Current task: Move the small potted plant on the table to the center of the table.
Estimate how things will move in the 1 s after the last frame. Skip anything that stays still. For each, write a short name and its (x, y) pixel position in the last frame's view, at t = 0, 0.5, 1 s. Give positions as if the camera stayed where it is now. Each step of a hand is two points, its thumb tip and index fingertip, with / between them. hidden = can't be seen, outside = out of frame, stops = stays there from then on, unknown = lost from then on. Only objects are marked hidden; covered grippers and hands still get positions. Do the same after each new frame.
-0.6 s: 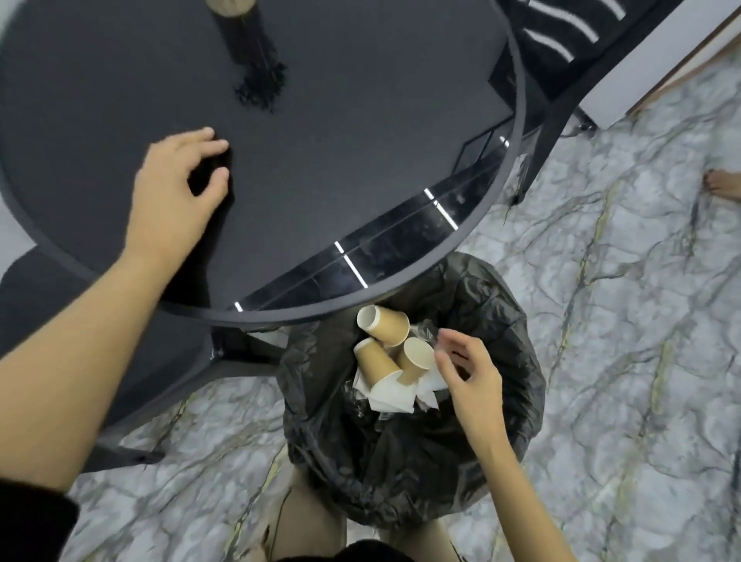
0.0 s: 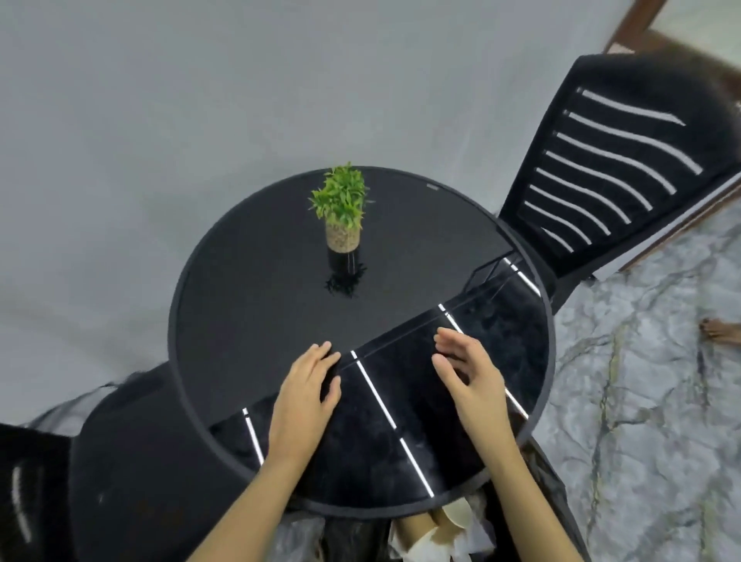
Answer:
right hand: (433, 357)/(434, 331) (351, 247)/(374, 212) (328, 237)/(350, 208)

